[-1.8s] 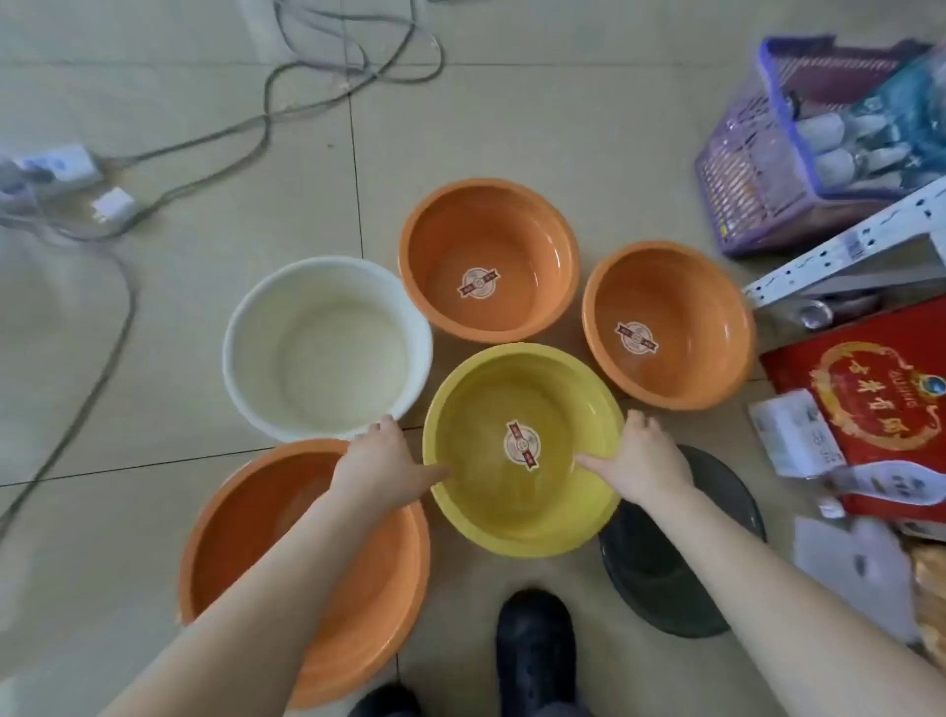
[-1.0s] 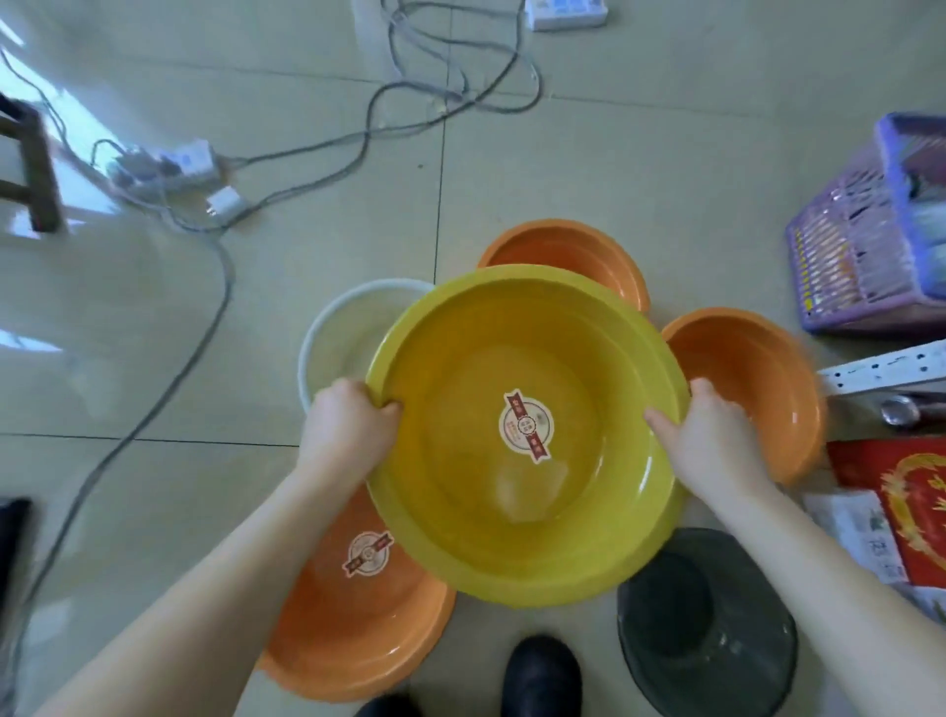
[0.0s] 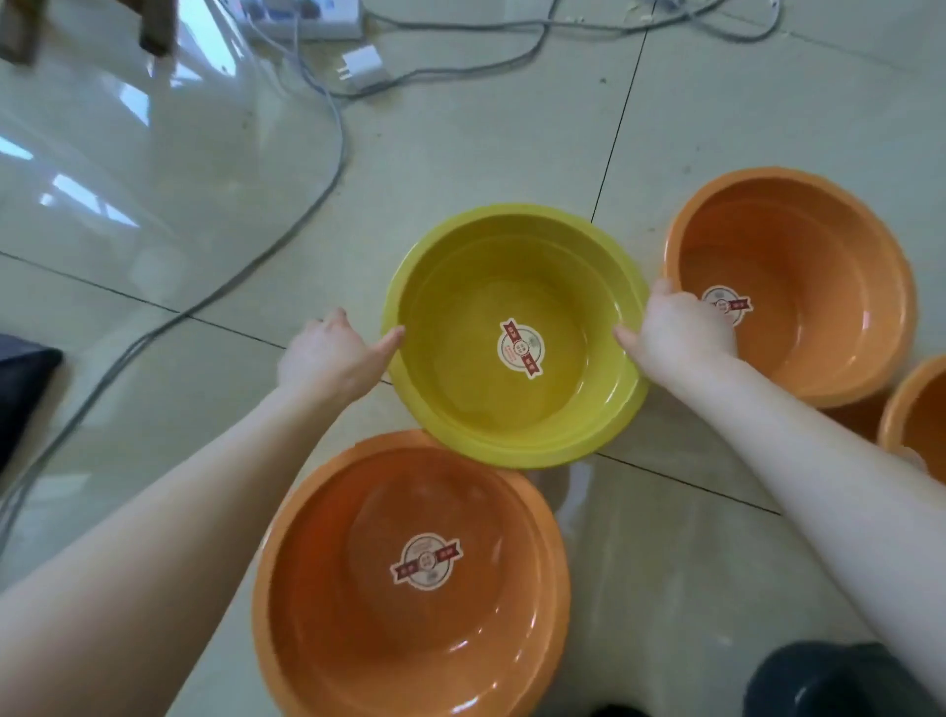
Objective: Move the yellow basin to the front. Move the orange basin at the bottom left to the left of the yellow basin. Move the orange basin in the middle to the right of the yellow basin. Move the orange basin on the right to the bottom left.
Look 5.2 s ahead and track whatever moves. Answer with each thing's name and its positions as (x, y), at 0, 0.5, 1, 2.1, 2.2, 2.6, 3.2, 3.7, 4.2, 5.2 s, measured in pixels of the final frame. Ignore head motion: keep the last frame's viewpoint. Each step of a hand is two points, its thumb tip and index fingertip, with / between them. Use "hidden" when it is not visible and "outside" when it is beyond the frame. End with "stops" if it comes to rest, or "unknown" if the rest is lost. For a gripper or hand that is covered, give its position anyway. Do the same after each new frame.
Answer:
orange plastic basin: (412, 584) (416, 586) (325, 688) (557, 326) (557, 326) (557, 326) (557, 326) hidden hidden hidden
orange plastic basin: (789, 287) (789, 287) (789, 287) (789, 287) (789, 287) (790, 286) (803, 179) (530, 345) (601, 319) (601, 319)
left hand: (403, 321)/(336, 318) (324, 601)/(270, 611) (63, 696)/outside (544, 290)/(480, 215) (640, 263)/(579, 174) (736, 255)/(661, 221) (631, 109)/(620, 122) (395, 325)/(373, 351) (710, 311)/(671, 190) (895, 300)/(905, 305)
right hand: (620, 320)/(670, 295) (513, 580)/(563, 566) (561, 588)/(602, 594) (703, 274)/(747, 252) (796, 277)/(854, 227) (893, 311)/outside outside (662, 314)/(663, 309) (904, 384)/outside outside

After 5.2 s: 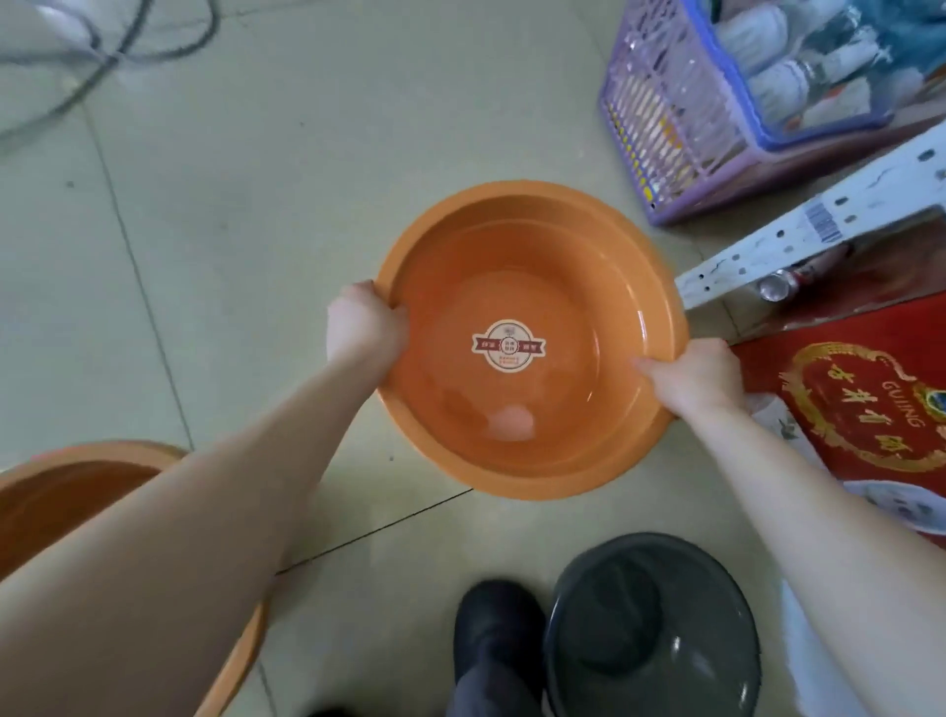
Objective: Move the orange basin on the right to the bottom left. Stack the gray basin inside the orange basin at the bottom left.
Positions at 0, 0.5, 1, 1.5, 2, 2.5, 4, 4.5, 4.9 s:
orange plastic basin: (529, 339) outside (149, 587) (157, 583) (157, 583) (157, 583) (157, 583) (170, 587) (156, 613)
translucent gray basin: (653, 633) (653, 633) (653, 633) (653, 633) (653, 633) (629, 614) (150, 582) (191, 573) (178, 598)
left hand: (387, 310)/(389, 317) outside outside (140, 697)/(46, 616) outside/(550, 607) (554, 622)/(553, 647) outside (15, 661)/(3, 686) outside
right hand: (633, 356)/(649, 371) (102, 483)/(128, 483) (226, 489)/(261, 470) (381, 600)/(443, 538) outside (723, 676)/(741, 691) (191, 518)/(224, 449) (196, 533)/(256, 487) (210, 545)/(260, 509)

